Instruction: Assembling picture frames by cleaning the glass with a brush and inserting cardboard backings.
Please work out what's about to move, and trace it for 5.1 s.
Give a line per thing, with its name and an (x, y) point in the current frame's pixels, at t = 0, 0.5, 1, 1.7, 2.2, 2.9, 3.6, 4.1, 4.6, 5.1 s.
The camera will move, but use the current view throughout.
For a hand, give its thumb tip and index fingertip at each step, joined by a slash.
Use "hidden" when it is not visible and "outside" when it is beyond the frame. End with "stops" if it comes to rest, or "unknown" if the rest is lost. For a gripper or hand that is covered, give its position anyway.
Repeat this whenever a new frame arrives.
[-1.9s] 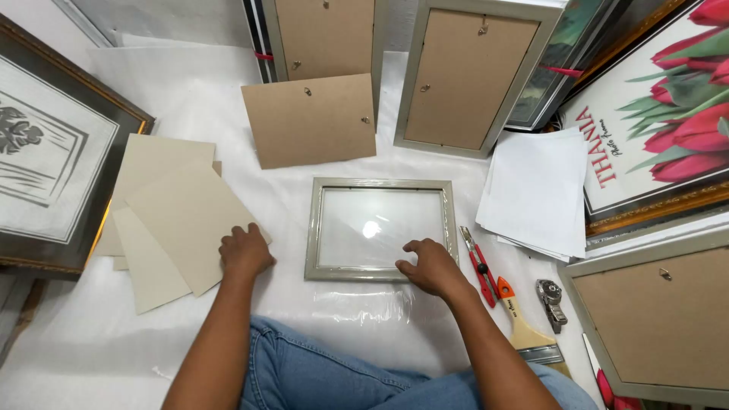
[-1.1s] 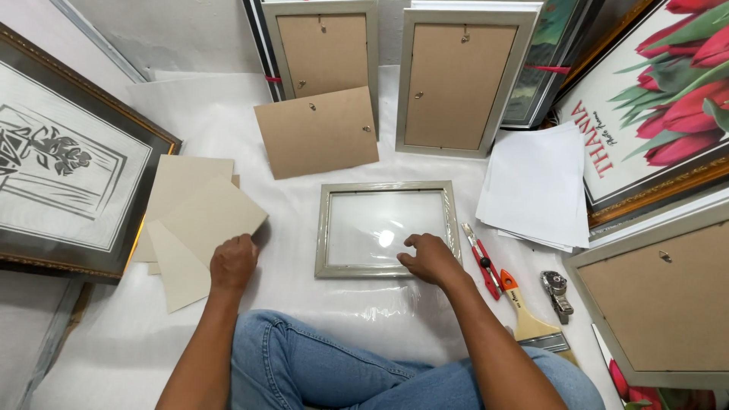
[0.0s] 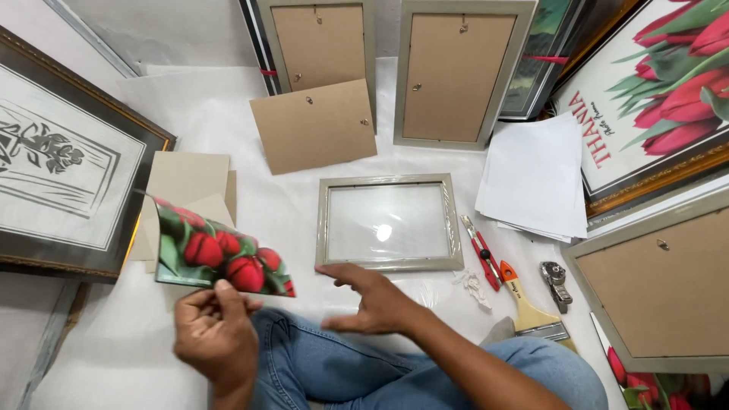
tulip print card with beige back: (216, 251) (270, 216) (378, 170) (382, 204) (382, 208) (385, 208) (381, 210) (381, 212) (386, 217) (386, 217)
left hand: (222, 284)/(218, 292) (333, 261)/(295, 234) (317, 194)/(316, 193) (331, 228)/(327, 224) (329, 230)/(316, 217) (333, 232)/(316, 221) (335, 232)/(316, 220) (335, 233)/(317, 219) (417, 331)/(411, 303) (413, 330)/(409, 329)
right hand: (323, 331)/(315, 269) (368, 247)/(361, 238) (451, 205)/(446, 209) (436, 239)/(450, 224) (435, 239)/(453, 224) (437, 232)/(451, 220) (432, 238)/(447, 215) (430, 241)/(446, 218) (434, 222)/(455, 203) (434, 222)/(448, 209)

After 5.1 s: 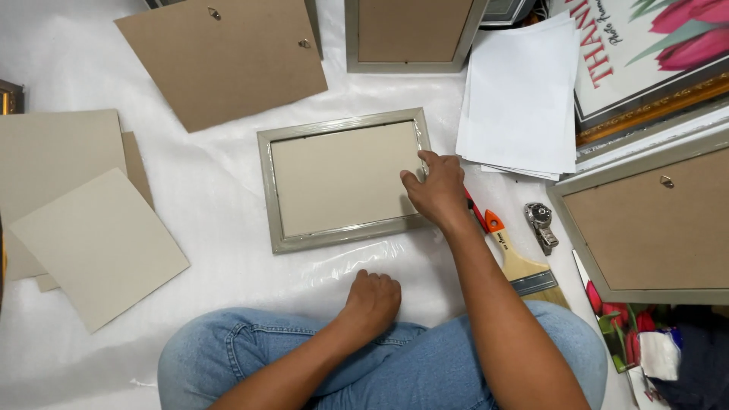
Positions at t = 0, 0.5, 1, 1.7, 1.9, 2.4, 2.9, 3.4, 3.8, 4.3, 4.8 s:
clear plastic sheet: (342, 273) (341, 273) (338, 202) (352, 172) (355, 173) (351, 178) (351, 185) (346, 202) (349, 200) stops
silver-grey picture frame with glass: (346, 180) (348, 179) (353, 178) (353, 178) (353, 178) (346, 179) (346, 189) (342, 206) stops
left hand: (389, 299)/(385, 297) (386, 300)/(385, 294) (328, 171)/(333, 161) (352, 239)/(331, 199) (352, 235)/(328, 192) (297, 196)/(264, 183) (285, 196)/(265, 204) (286, 219)/(261, 221) (340, 220)/(317, 181) (366, 239)/(340, 192) (362, 240)/(340, 191)
right hand: (407, 177)/(423, 156) (408, 174)/(420, 160) (410, 171)/(420, 159) (395, 195)/(399, 174) (394, 204)/(399, 180) (414, 187)/(433, 165) (418, 184)/(440, 175) (402, 200)/(434, 188) (386, 201)/(405, 170) (379, 230)/(371, 192) (369, 230)/(370, 190)

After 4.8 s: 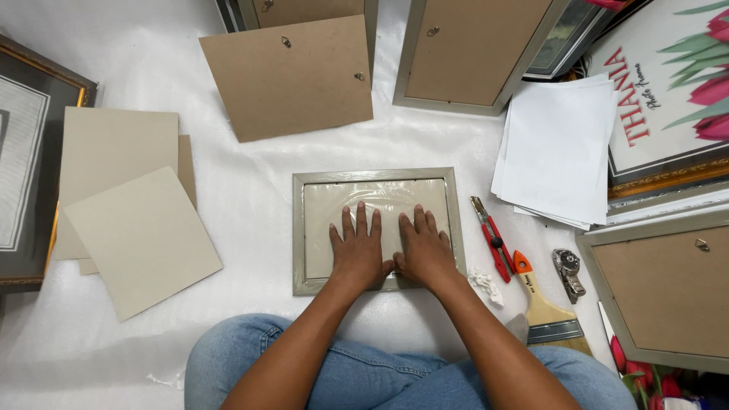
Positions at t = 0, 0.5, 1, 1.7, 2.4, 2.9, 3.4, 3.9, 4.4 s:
clear plastic sheet: (385, 223) (377, 224) (377, 223) (385, 260) stops
brown backing board with metal hangers: (292, 79) (292, 79) (292, 79) (293, 78) (329, 159) (515, 126) (416, 240) (385, 274) (384, 277)
left hand: (391, 263)/(374, 213) (380, 261)/(372, 209) (382, 249)/(369, 207) (293, 69)/(262, 23) (320, 126)/(300, 123) (367, 284)/(352, 241) (303, 226)/(303, 213) (305, 258)/(302, 252) (303, 265)/(304, 254)
right hand: (399, 255)/(403, 216) (433, 240)/(433, 236) (406, 249)/(402, 224) (400, 250)/(401, 219) (428, 198)/(443, 156) (570, 182)/(599, 170) (493, 252)/(518, 222) (455, 278)/(474, 252) (448, 282)/(465, 255)

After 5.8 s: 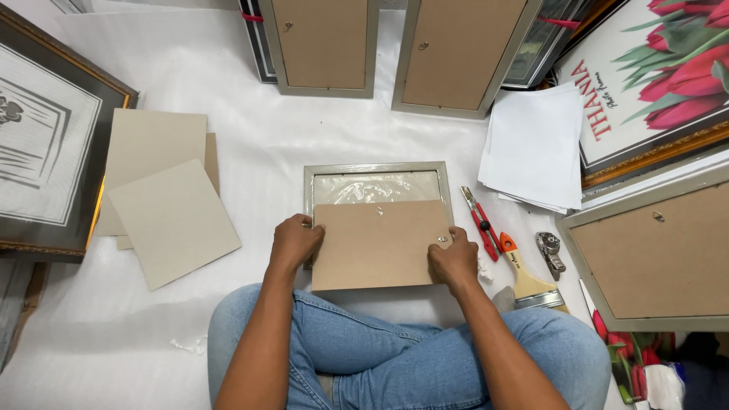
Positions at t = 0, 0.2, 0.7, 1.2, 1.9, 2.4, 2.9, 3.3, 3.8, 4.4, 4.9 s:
clear plastic sheet: (377, 189) (377, 189) (377, 189) (389, 206) (390, 211) (384, 214) (374, 237) (374, 237) (374, 237) hidden hidden
brown backing board with metal hangers: (379, 245) (388, 223) (472, 115) (461, 117) (457, 118) (462, 123) (416, 168) (378, 214) stops
left hand: (320, 233)/(310, 226) (322, 208)/(317, 199) (380, 237)/(374, 220) (457, 229)/(434, 214) (457, 231)/(441, 214) (429, 228)/(397, 210) (325, 217)/(320, 208) (312, 213)/(306, 212) (315, 217)/(310, 212) (314, 223)/(313, 211) (313, 218)/(311, 205)
right hand: (432, 250)/(450, 231) (442, 230)/(454, 226) (534, 156)/(533, 157) (518, 152)/(519, 155) (514, 152)/(515, 155) (516, 155)/(519, 158) (476, 166)/(479, 166) (437, 202)/(443, 197) (436, 220)/(438, 211) (438, 218)/(437, 207) (434, 214)/(435, 203)

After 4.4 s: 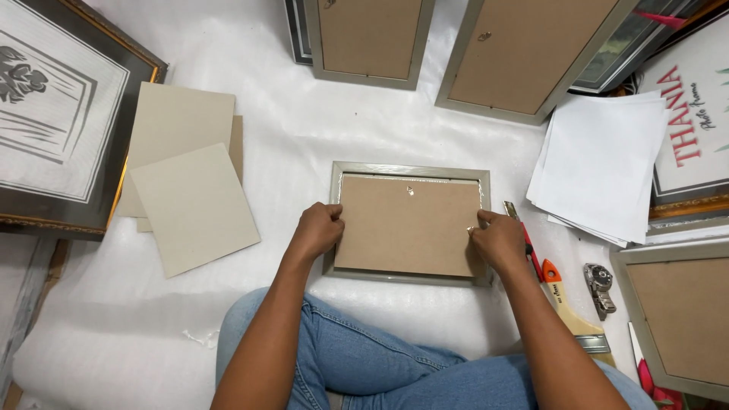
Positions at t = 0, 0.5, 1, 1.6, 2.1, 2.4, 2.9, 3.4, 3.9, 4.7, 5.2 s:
brown backing board with metal hangers: (408, 225) (411, 223) (410, 223) (410, 226) (406, 218) (403, 212) (405, 211) (406, 212) (409, 216) (401, 221) (408, 222)
left hand: (339, 225)/(339, 211) (338, 221)/(338, 205) (351, 271)/(352, 216) (358, 274)/(355, 221) (417, 265)/(423, 230) (420, 253)/(423, 230) (423, 250)/(424, 232) (423, 252)/(423, 233) (420, 261)/(420, 243) (353, 232)/(330, 197) (334, 238)/(322, 228)
right hand: (478, 234)/(478, 220) (474, 229)/(476, 215) (450, 277)/(460, 219) (450, 282)/(458, 228) (502, 265)/(506, 259) (473, 279)/(475, 282) (448, 266)/(437, 283) (449, 266)/(436, 279) (464, 270)/(467, 277) (464, 258)/(467, 244) (469, 258)/(492, 239)

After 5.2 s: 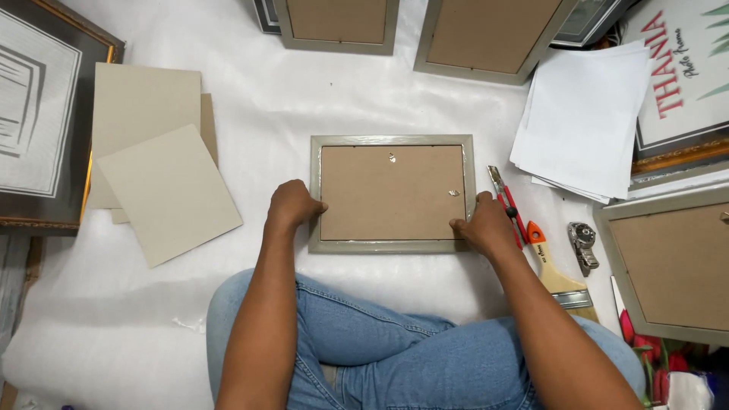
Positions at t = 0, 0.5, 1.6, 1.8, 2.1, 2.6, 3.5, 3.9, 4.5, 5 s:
left hand: (319, 213)/(306, 203) (319, 207)/(315, 196) (311, 215)/(314, 207) (310, 213)/(311, 209) (314, 217)/(310, 214) (312, 207)/(311, 206) (318, 216)/(303, 221) (322, 215)/(310, 217) (318, 216)/(309, 219) (320, 211)/(314, 215)
right hand: (456, 223)/(478, 203) (454, 220)/(465, 189) (463, 209)/(477, 183) (460, 207)/(471, 185) (457, 205)/(462, 186) (456, 206)/(459, 187) (445, 209)/(450, 194) (448, 209)/(452, 194) stops

